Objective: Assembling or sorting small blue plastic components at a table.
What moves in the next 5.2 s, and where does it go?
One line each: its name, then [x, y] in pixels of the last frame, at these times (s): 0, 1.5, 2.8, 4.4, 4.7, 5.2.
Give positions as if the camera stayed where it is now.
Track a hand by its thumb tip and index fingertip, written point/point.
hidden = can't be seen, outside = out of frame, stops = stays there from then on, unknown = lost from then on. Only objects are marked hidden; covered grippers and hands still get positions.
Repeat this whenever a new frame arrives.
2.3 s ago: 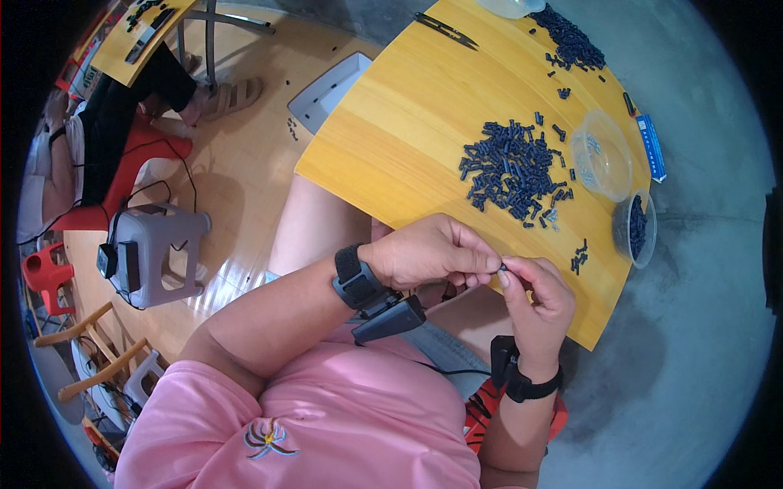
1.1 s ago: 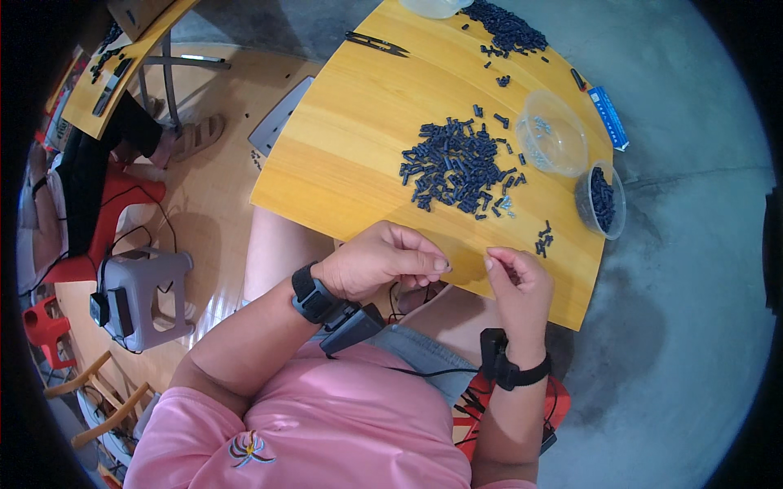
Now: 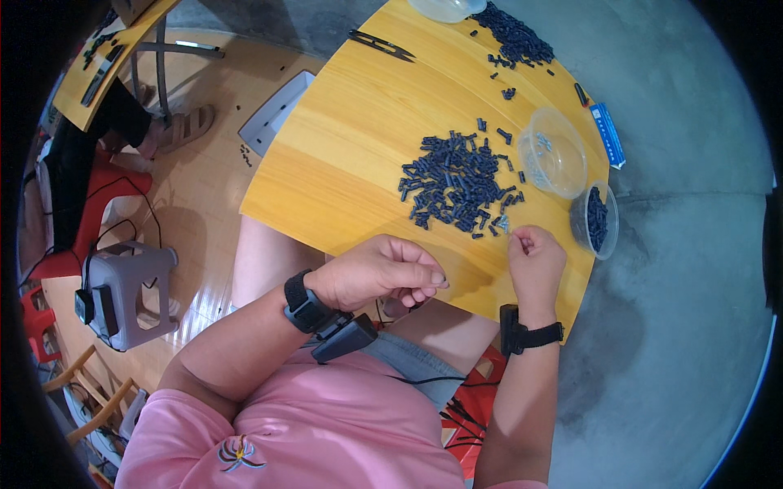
right hand: [513, 238]/[515, 236] [510, 234]/[512, 230] [507, 221]/[509, 219] stops

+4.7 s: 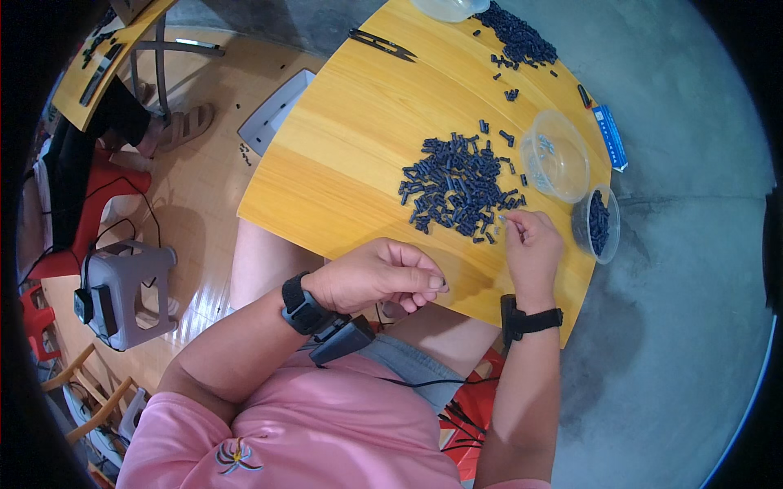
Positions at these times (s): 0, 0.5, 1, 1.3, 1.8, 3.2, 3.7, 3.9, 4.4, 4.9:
small dark blue plastic piece: [445, 287] [446, 287] [444, 285] [443, 286] [445, 280] [456, 271] [455, 242] stops
left hand: [432, 280]/[441, 282] [435, 279]/[442, 285] [430, 280]/[438, 283] [430, 279]/[439, 283] [431, 275]/[439, 280] [448, 269]/[450, 269] [448, 243]/[448, 242] stops
right hand: [512, 223]/[511, 217] [508, 224]/[510, 219] [513, 226]/[514, 222] [514, 222]/[515, 218] [522, 242]/[524, 234] [515, 245]/[516, 242] [507, 231]/[507, 228] stops

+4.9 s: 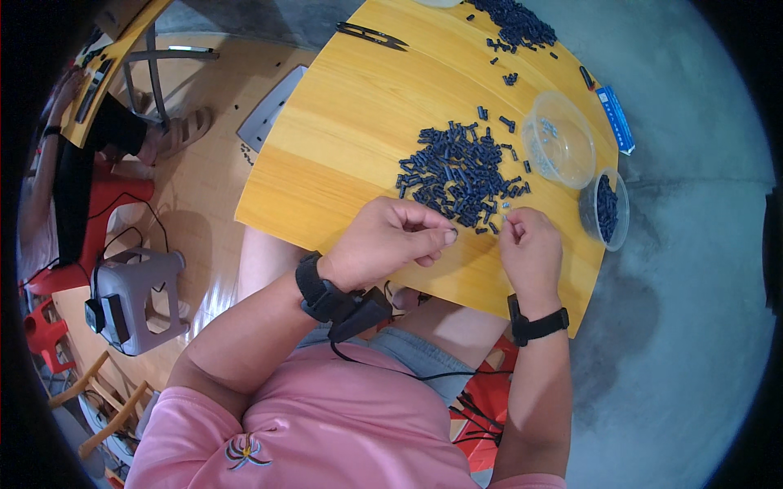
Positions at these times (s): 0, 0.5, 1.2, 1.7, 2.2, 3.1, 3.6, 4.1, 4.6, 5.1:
small dark blue plastic piece: [456, 232] [454, 200] [488, 249] [475, 251] [477, 254] [484, 262] [490, 267] [487, 270] [487, 274] [485, 285]
tiny light blue plastic piece: [504, 218] [494, 240] [489, 249] [474, 256] [477, 258] [486, 258] [493, 265] [491, 266] [488, 271] hidden
left hand: [449, 236]/[451, 232] [447, 209]/[440, 195] [484, 250]/[480, 242] [464, 245]/[471, 244] [466, 251]/[476, 248] [478, 264]/[486, 251] [483, 270]/[490, 262] [482, 273]/[489, 265] [479, 279]/[485, 265] [477, 289]/[485, 279]
right hand: [510, 225]/[513, 221] [497, 250]/[502, 247] [485, 257]/[486, 251] [478, 265]/[482, 258] [479, 267]/[481, 261] [485, 267]/[485, 261] [493, 270]/[490, 264] [497, 270]/[498, 264] [494, 276]/[493, 270] [493, 283]/[489, 278]

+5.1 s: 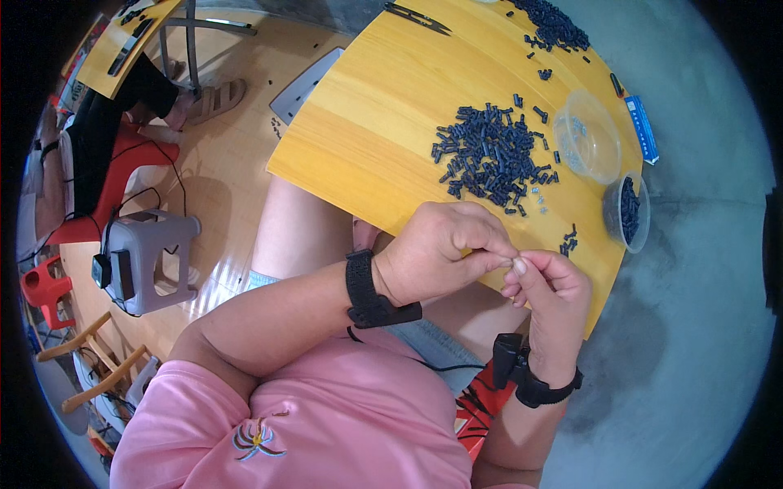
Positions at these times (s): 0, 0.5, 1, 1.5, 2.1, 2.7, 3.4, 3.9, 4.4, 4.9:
small dark blue plastic piece: [511, 260] [513, 262] hidden hidden [512, 261] [514, 248] [512, 241] [512, 245] [512, 251] [504, 249]
left hand: [504, 264]/[512, 254] [506, 268]/[513, 255] [501, 264]/[509, 252] [500, 264]/[507, 254] [505, 256]/[504, 253] [507, 248]/[513, 242] [507, 243]/[514, 238] [507, 246]/[510, 241] [504, 253]/[508, 248] [497, 242]/[500, 242]
right hand: [519, 261]/[515, 257] [516, 264]/[514, 259] [515, 262]/[520, 256] [514, 262]/[515, 256] [519, 267]/[522, 262] [524, 250]/[526, 242] [520, 244]/[523, 241] [519, 248]/[519, 250] [521, 256]/[525, 252] [515, 254]/[516, 243]

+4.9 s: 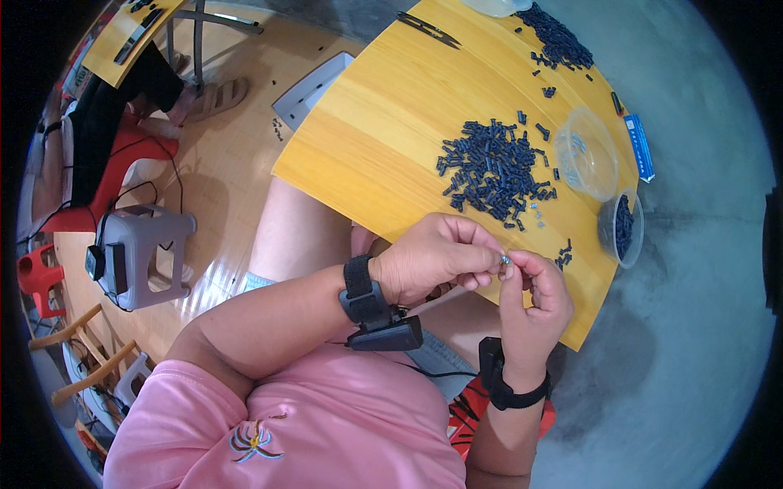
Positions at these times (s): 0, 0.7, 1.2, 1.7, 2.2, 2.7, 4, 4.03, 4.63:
left hand: [497, 255]/[499, 255] [498, 271]/[496, 266] [495, 272]/[493, 266] [488, 254]/[486, 253] [489, 252]/[490, 255] [490, 255]/[492, 257] [493, 273]/[498, 265] [494, 270]/[499, 262] [503, 262]/[507, 260]
right hand: [513, 267]/[515, 256] [513, 265]/[508, 262] [508, 267]/[502, 267] [506, 271]/[511, 261] [499, 269]/[506, 254] [503, 266]/[508, 253] [506, 271]/[502, 271] [504, 270]/[501, 270] [510, 272]/[517, 268]

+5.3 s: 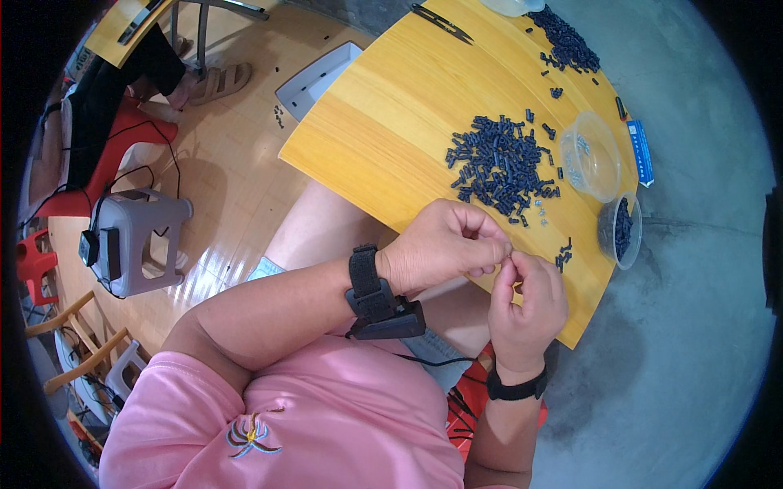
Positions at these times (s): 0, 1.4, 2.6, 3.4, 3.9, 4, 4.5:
left hand: [505, 247]/[504, 251] [506, 249]/[515, 248] [510, 255]/[512, 255] [503, 250]/[504, 260] [508, 265]/[520, 255] [511, 267]/[522, 257] [514, 269]/[520, 259]

